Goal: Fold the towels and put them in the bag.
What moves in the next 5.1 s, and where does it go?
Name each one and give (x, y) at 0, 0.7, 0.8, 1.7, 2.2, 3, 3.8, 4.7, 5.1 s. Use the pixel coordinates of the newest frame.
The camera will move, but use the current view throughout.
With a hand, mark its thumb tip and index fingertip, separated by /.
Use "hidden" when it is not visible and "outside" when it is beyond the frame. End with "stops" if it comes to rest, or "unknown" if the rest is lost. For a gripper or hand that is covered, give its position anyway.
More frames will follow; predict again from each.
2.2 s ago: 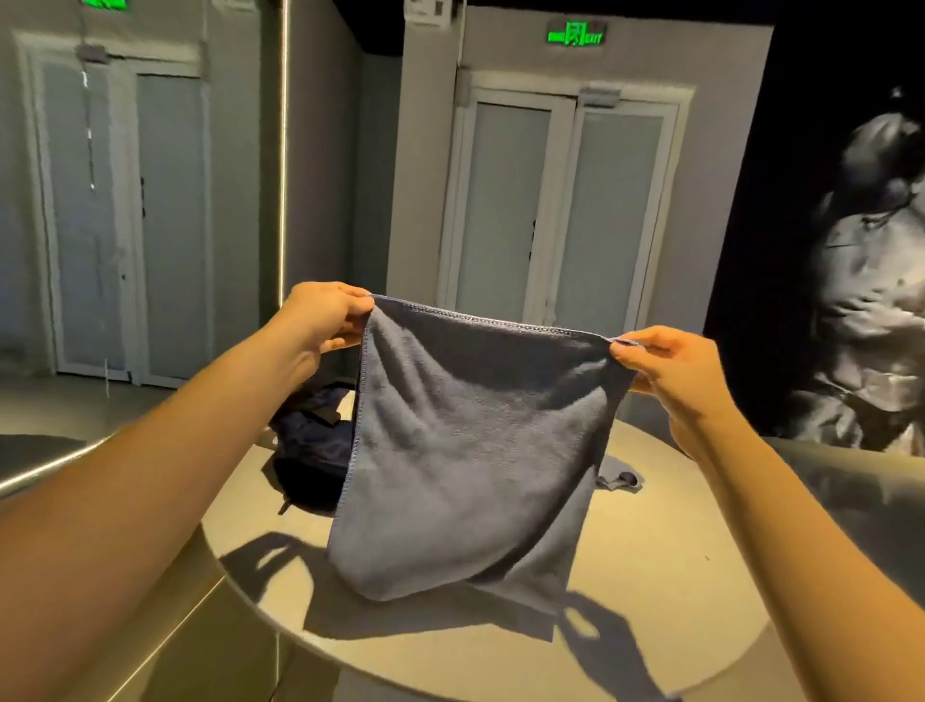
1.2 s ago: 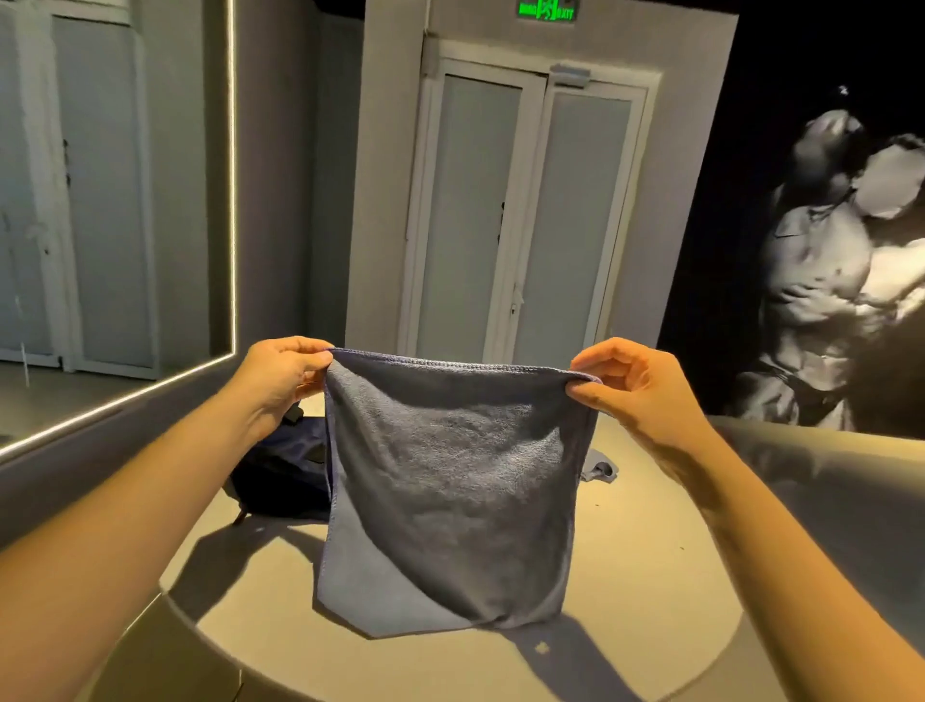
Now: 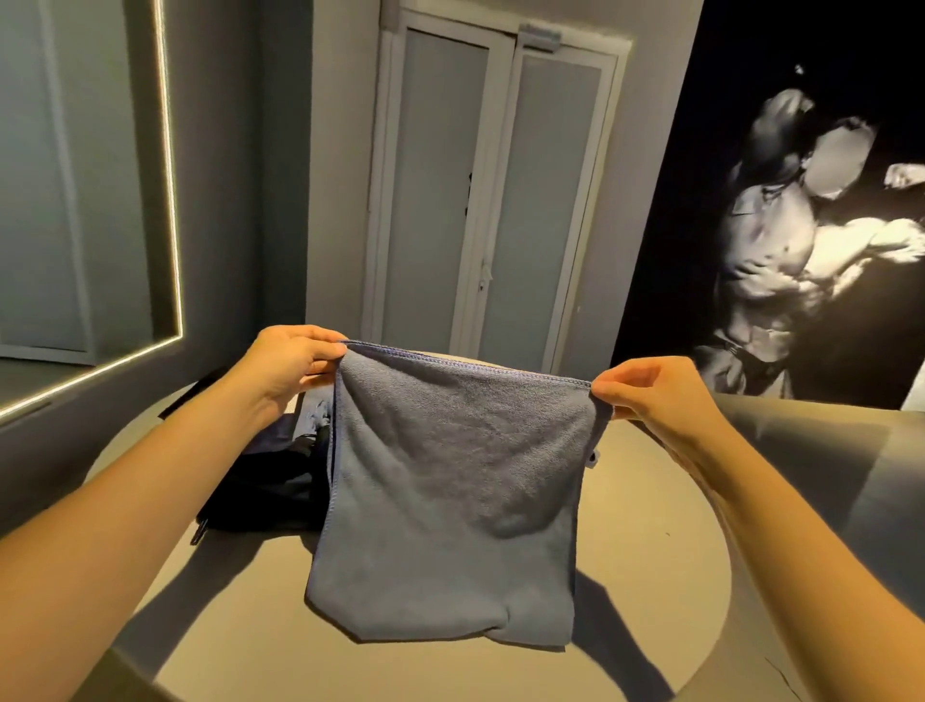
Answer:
blue-gray towel: (455, 499) (514, 476) (526, 488) (526, 632) (523, 627) (528, 589) (519, 601) (514, 598) (512, 599)
left hand: (342, 355)/(350, 347) (317, 296)/(337, 293) (319, 295)/(334, 288) (429, 504)/(420, 513) (441, 500)/(437, 478) (468, 632)/(427, 656) (420, 639)/(416, 634) (406, 580)/(378, 591) (428, 538)/(409, 533)
right hand: (595, 385)/(591, 389) (700, 322)/(698, 314) (724, 317)/(720, 311) (612, 492)/(608, 485) (593, 496)/(586, 490) (599, 589)/(594, 583) (588, 598)/(587, 610) (594, 619)/(596, 612) (579, 565)/(576, 568)

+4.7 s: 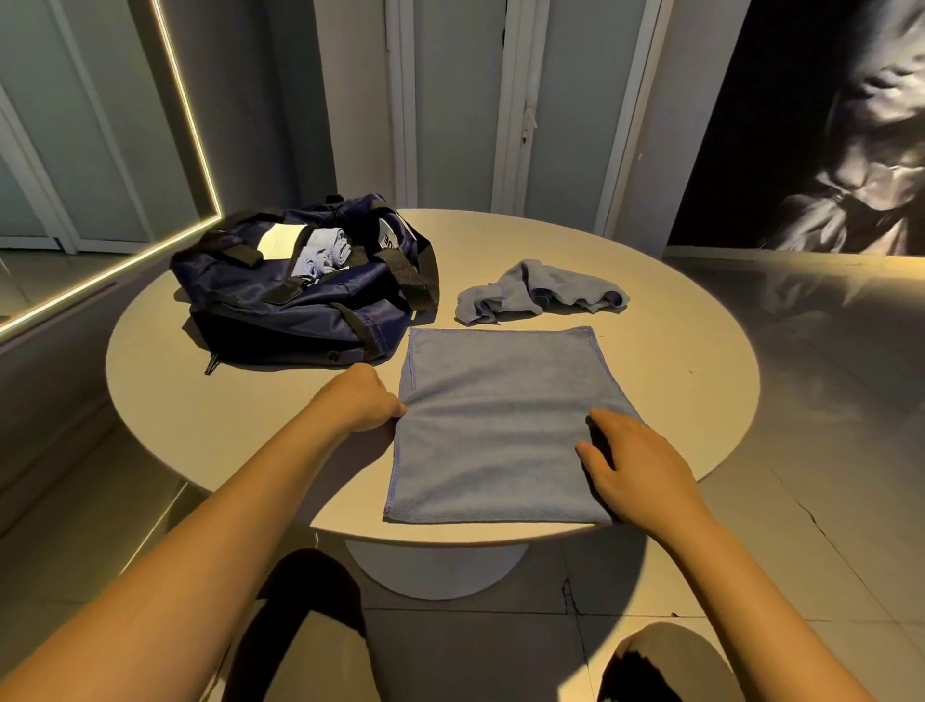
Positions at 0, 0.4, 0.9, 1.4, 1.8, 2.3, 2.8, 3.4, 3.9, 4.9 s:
blue-gray towel: (506, 423) (507, 425) (508, 431) (518, 443) (521, 437) (510, 432) (509, 424) (503, 434) (505, 435) (506, 480)
left hand: (403, 407)/(378, 416) (426, 372)/(407, 368) (414, 329)/(413, 333) (422, 329)/(425, 328) (421, 310)/(427, 311) (488, 374)/(464, 330) (505, 426)/(491, 374) (490, 538)/(490, 438) (442, 546)/(457, 499) (396, 506)/(387, 506)
right hand: (584, 439)/(590, 436) (576, 394)/(576, 399) (575, 394)/(572, 401) (585, 332)/(587, 337) (600, 328)/(598, 334) (535, 381)/(544, 354) (528, 452)/(537, 403) (537, 545)/(513, 508) (648, 501)/(676, 501) (724, 518)/(682, 501)

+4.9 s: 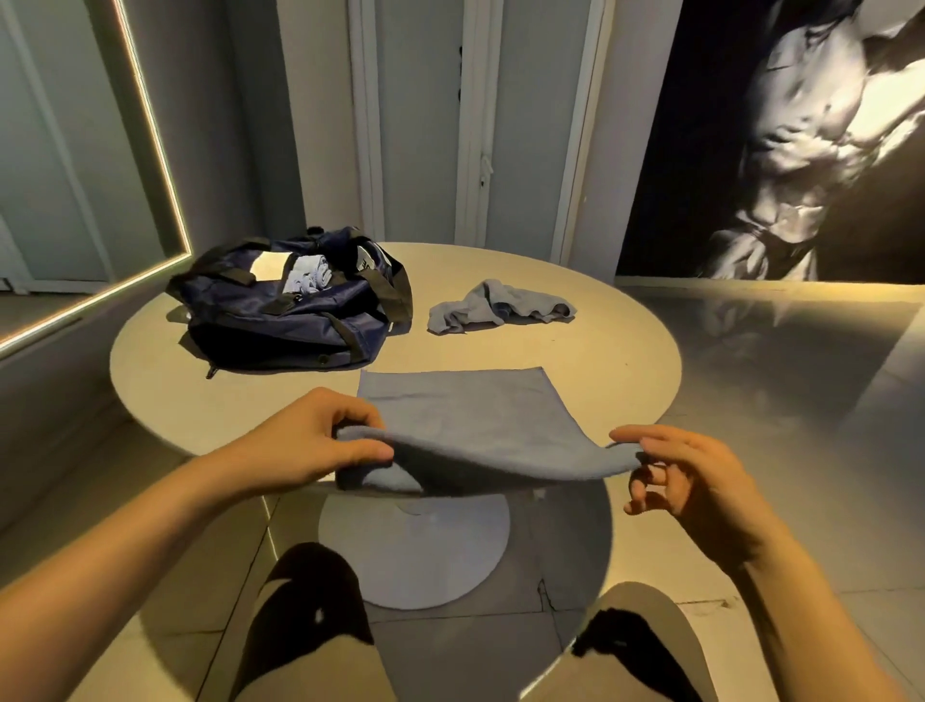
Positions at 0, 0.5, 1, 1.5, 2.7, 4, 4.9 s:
blue-gray towel: (477, 427) (470, 397) (464, 415) (460, 420) (466, 405) (442, 401) (435, 396)
left hand: (393, 448)/(385, 452) (383, 342)/(374, 355) (374, 368)/(369, 380) (369, 363)/(368, 368) (460, 413)/(444, 362) (370, 412)/(362, 393) (367, 411)/(376, 399)
right hand: (638, 444)/(609, 437) (579, 351)/(571, 357) (541, 362)/(550, 383) (546, 371)/(546, 376) (476, 385)/(493, 365) (373, 486)/(378, 452) (486, 368)/(491, 398)

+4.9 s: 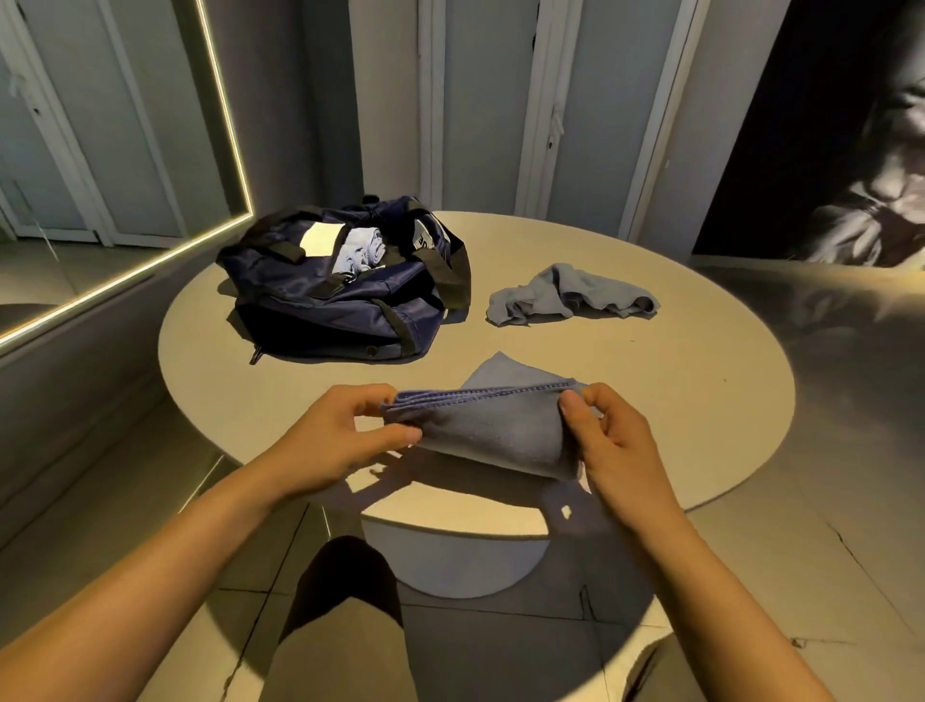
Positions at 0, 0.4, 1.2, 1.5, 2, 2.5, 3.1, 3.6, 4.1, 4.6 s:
blue-gray towel: (499, 420) (532, 402) (535, 410) (531, 416) (531, 419) (516, 448) (514, 375) (506, 412) (510, 400) (506, 395)
left hand: (418, 429)/(428, 415) (473, 343)/(480, 354) (492, 344)/(478, 360) (490, 356)/(472, 368) (511, 360)/(507, 331) (528, 421)/(516, 389) (511, 361)/(497, 320) (471, 440)/(466, 418) (454, 376)/(460, 390) (452, 353)/(449, 376)
right hand: (565, 392)/(567, 428) (596, 374)/(582, 389) (589, 376)/(584, 396) (593, 385)/(605, 406) (584, 380)/(608, 372) (547, 411)/(559, 401) (547, 352)/(543, 333) (556, 467)/(556, 446) (558, 403)/(558, 406) (561, 369)/(565, 393)

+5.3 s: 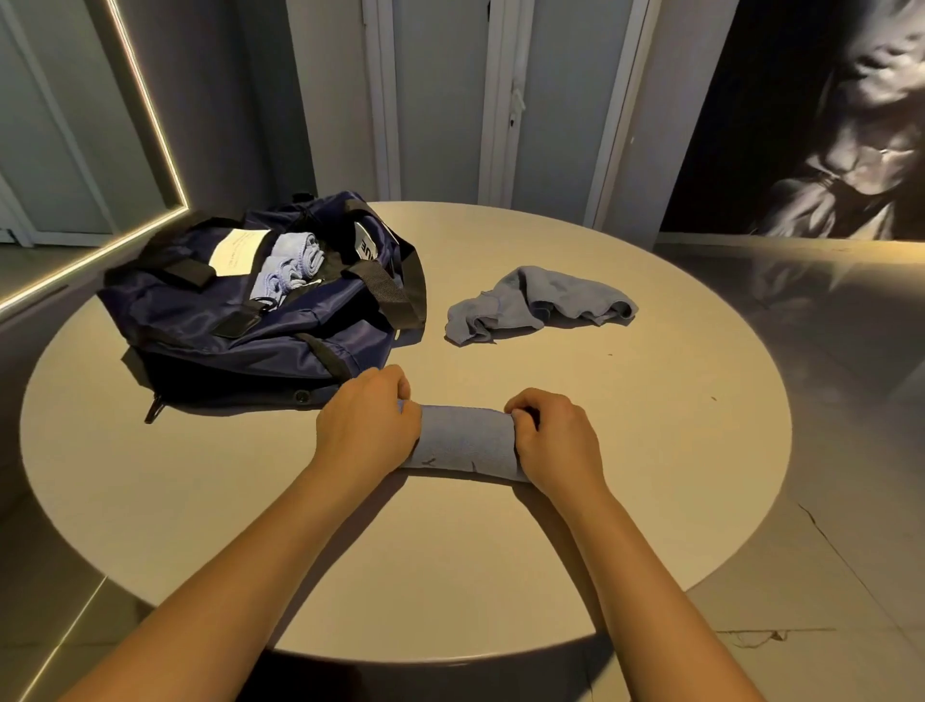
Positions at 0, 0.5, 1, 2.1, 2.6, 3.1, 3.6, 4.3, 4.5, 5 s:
blue-gray towel: (465, 441) (467, 439) (474, 432) (276, 333) (312, 313) (262, 311) (329, 397) (352, 368) (312, 352) (325, 368)
navy duffel bag: (264, 307) (264, 307) (264, 307) (264, 307) (264, 311) (245, 317) (257, 362) (310, 401) stops
left hand: (400, 394)/(401, 403) (474, 468)/(472, 410) (459, 454)/(463, 413) (354, 392)/(345, 389) (289, 338)/(251, 283) (308, 420)/(271, 338) (339, 509)/(322, 410) (325, 379)/(339, 338) (327, 372)/(320, 329) (365, 351)/(357, 298)
right hand: (524, 410)/(505, 416) (511, 424)/(511, 407) (497, 451)/(507, 423) (389, 293)/(378, 296) (382, 286)/(381, 301) (333, 283)/(346, 290) (395, 347)/(405, 367) (406, 302)/(424, 316) (360, 305)/(391, 324) (372, 334)/(399, 339)

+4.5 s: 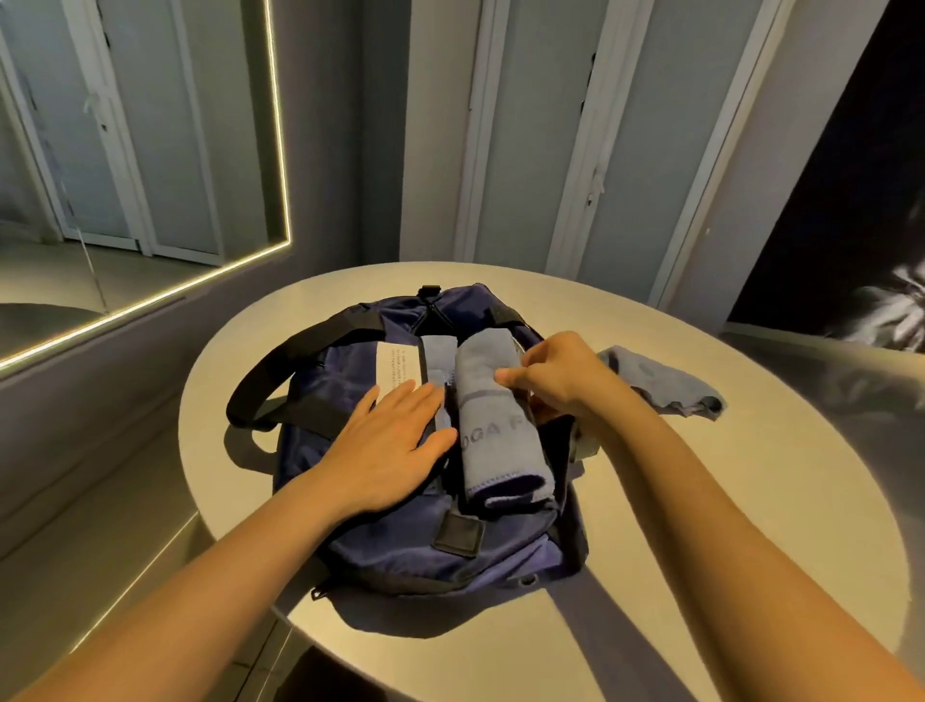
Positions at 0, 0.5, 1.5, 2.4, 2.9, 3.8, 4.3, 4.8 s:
blue-gray towel: (499, 420) (497, 433) (534, 438) (516, 415) (500, 384) stops
navy duffel bag: (426, 441) (428, 446) (438, 443) (442, 447) (437, 442) (439, 437) (433, 439) (420, 423)
left hand: (454, 425)/(444, 383) (501, 415)/(486, 363) (524, 445)/(500, 393) (493, 424)/(481, 393) (440, 411)/(421, 378) (445, 417)/(422, 381) (436, 392)/(420, 366) (518, 383)/(432, 354)
right hand: (493, 371)/(516, 391) (487, 395)/(512, 403) (582, 455)/(611, 493) (575, 434)/(604, 479) (554, 427)/(562, 460) (552, 317)/(563, 340) (550, 393)/(571, 406) (527, 390)/(552, 407)

